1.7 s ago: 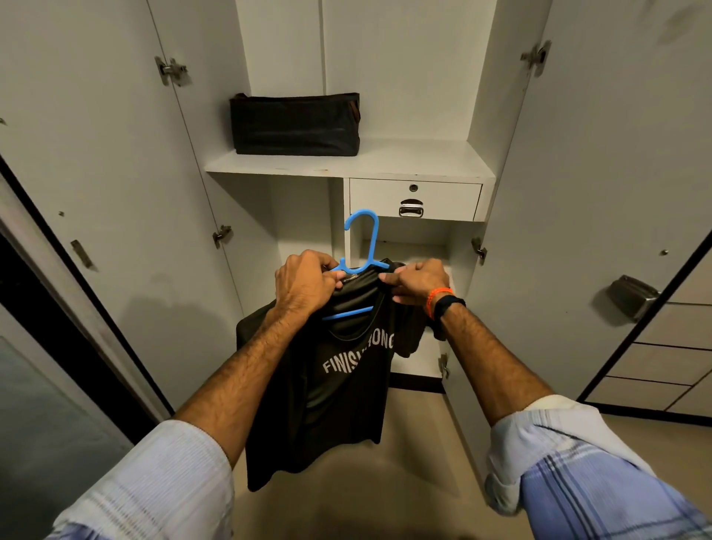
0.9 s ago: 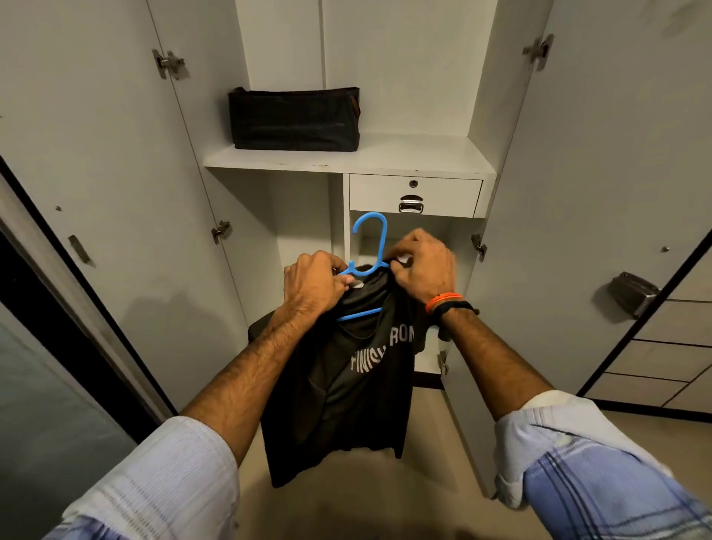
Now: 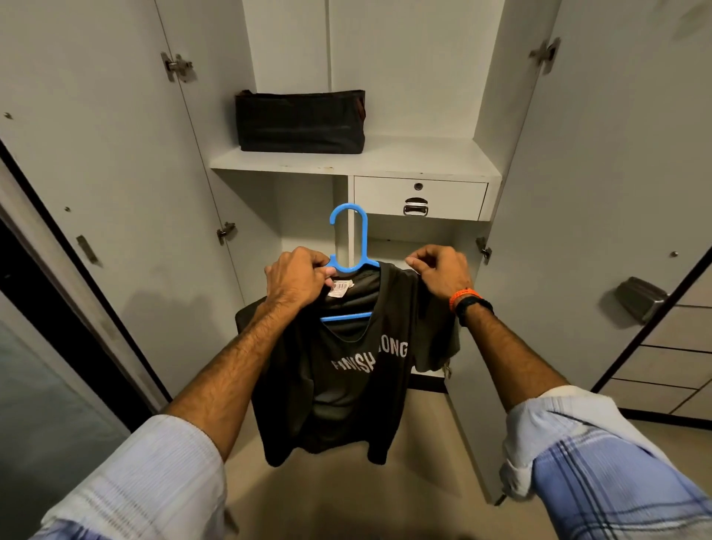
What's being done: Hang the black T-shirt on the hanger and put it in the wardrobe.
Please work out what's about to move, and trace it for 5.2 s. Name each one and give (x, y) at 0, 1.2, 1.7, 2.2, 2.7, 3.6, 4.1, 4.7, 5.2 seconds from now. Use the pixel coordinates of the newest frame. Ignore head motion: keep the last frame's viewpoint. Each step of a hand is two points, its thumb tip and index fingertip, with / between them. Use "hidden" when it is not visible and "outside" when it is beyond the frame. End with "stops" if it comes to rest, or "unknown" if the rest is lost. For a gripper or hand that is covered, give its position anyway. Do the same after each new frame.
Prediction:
black T-shirt printed FINISH STRONG: (345, 373) (318, 347) (329, 353) (334, 365) (365, 362) (381, 358) (395, 360) (377, 353) (376, 348)
blue plastic hanger: (350, 268) (312, 244) (315, 246) (336, 257) (373, 246) (415, 250) (418, 247) (417, 249) (400, 267)
left hand: (334, 262)/(331, 268) (289, 238)/(296, 245) (289, 236)/(295, 242) (309, 244)/(317, 252) (322, 263)/(307, 241) (319, 231)/(307, 246) (311, 252)/(303, 252) (337, 239)/(332, 250) (333, 219)/(331, 229)
right hand: (410, 258)/(410, 263) (397, 267)/(409, 267) (437, 259)/(433, 244) (372, 265)/(372, 259) (382, 243)/(379, 243) (417, 240)/(419, 249) (420, 237)/(421, 247) (418, 241)/(420, 250) (401, 258)/(404, 268)

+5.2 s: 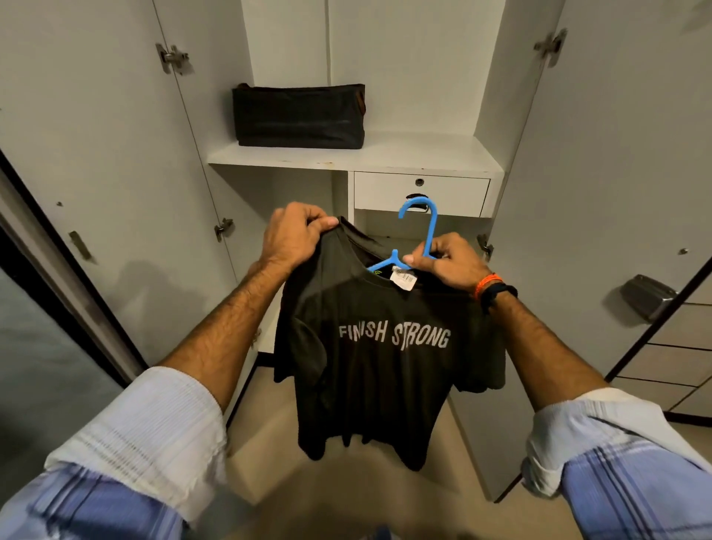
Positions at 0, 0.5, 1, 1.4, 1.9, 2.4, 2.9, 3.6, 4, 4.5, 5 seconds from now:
black T-shirt printed FINISH STRONG: (378, 347) (373, 363) (385, 360) (380, 360) (382, 373) (372, 381) (349, 370) (363, 358) (363, 361) (369, 360) (346, 316)
blue plastic hanger: (403, 265) (415, 248) (426, 252) (420, 255) (399, 260) (384, 262) (359, 248) (365, 242) (377, 239) (376, 240) (362, 188)
left hand: (335, 215)/(332, 225) (317, 225)/(309, 234) (301, 249)/(294, 249) (322, 236)/(319, 247) (349, 240)/(346, 244) (365, 251)/(362, 256) (333, 236)/(336, 238) (343, 231)/(345, 234) (331, 243)/(328, 243) (344, 236)/(343, 241) (329, 198)/(324, 184)
right hand: (405, 255)/(408, 265) (417, 241)/(417, 249) (429, 243)/(431, 253) (422, 247)/(423, 256) (399, 251)/(402, 260) (389, 262)/(396, 254) (415, 266)/(412, 261) (382, 240)/(383, 238) (395, 237)/(395, 238) (394, 236)/(395, 237) (386, 187)/(389, 191)

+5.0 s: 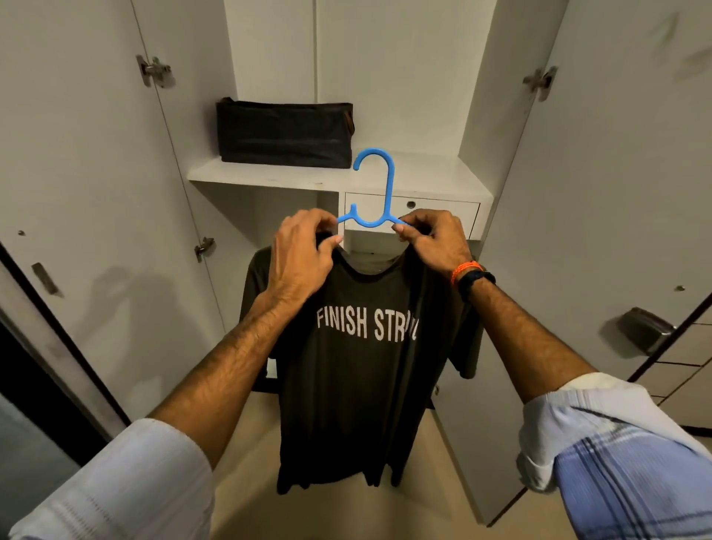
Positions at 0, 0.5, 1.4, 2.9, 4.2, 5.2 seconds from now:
black T-shirt printed FINISH STRONG: (356, 359) (386, 271) (433, 78) outside outside outside
blue plastic hanger: (372, 223) (392, 119) outside outside outside outside
left hand: (339, 235)/(332, 219) (387, 189)/(387, 169) (431, 4)/outside outside outside outside
right hand: (396, 222)/(397, 225) (418, 117)/(422, 120) outside outside outside outside

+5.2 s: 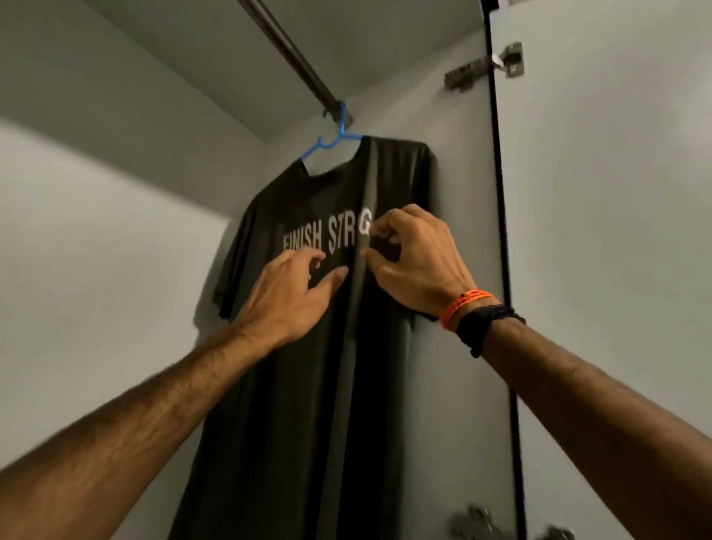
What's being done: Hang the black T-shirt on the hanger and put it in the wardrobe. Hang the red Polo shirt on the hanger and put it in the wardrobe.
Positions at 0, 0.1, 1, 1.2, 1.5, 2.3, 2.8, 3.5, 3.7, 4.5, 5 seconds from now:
left hand: (347, 267)/(327, 249) (373, 303)/(352, 282) unknown
right hand: (364, 249)/(373, 232) (396, 294)/(405, 275) unknown

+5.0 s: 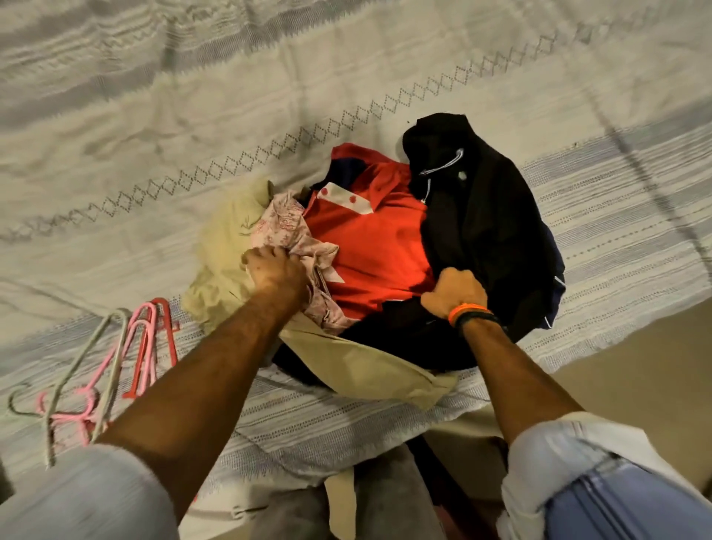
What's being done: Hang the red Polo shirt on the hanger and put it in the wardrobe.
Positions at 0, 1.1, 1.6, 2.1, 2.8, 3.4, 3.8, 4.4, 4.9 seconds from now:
red polo shirt: (373, 239) (274, 296) (191, 477) outside hidden hidden hidden hidden hidden
black garment with white logo: (478, 245) (479, 284) stops
pink patterned garment: (300, 254) (240, 345) stops
left hand: (298, 284)/(288, 253) (289, 177)/(288, 219) (160, 220)/(185, 196) outside outside unknown
right hand: (430, 298)/(444, 286) (330, 299)/(318, 282) (257, 381)/(277, 346) outside/(260, 426) unknown

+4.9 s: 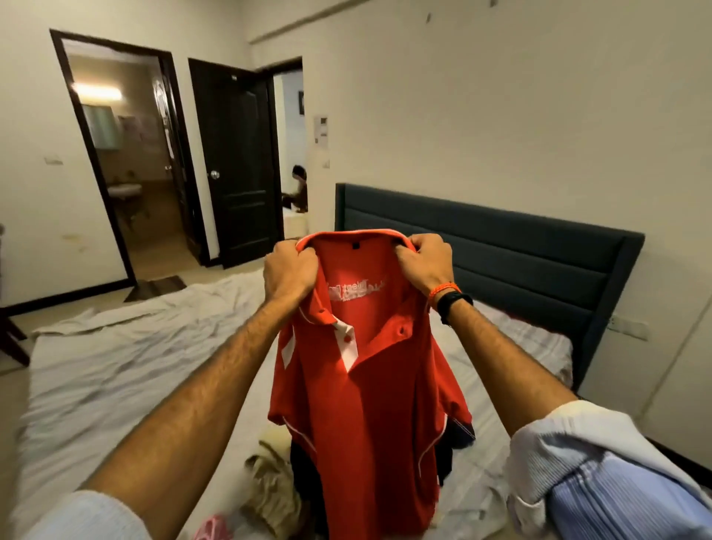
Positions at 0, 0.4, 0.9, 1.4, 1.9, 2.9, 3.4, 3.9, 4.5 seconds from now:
red polo shirt: (365, 384) (321, 459) outside hidden hidden outside outside outside outside
left hand: (305, 249)/(312, 255) (242, 340)/(247, 349) unknown
right hand: (402, 249)/(407, 263) (321, 323)/(343, 336) outside unknown

